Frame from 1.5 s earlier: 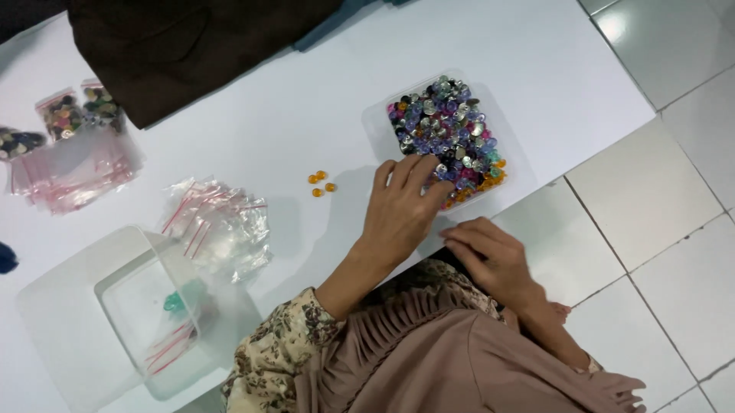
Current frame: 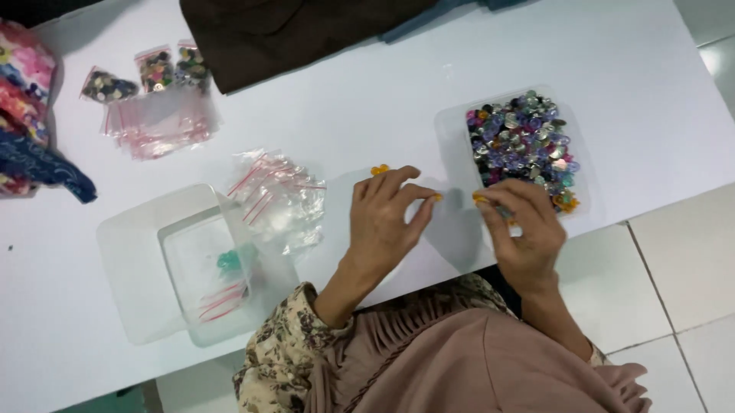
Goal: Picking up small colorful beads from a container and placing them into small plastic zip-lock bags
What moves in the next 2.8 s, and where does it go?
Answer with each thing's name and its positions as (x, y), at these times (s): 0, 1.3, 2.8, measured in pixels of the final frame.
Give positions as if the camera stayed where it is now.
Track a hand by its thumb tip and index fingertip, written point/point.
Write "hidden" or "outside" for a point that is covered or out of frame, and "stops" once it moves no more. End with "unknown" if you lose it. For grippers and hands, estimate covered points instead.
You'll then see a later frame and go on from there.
orange bead: (436, 197) hidden (389, 191)
orange bead: (478, 197) hidden (401, 194)
left hand: (431, 199)/(428, 193) (424, 199)/(421, 194) (548, 178)/(545, 187)
right hand: (480, 200)/(485, 190) (436, 240)/(429, 234) (562, 202)/(566, 195)

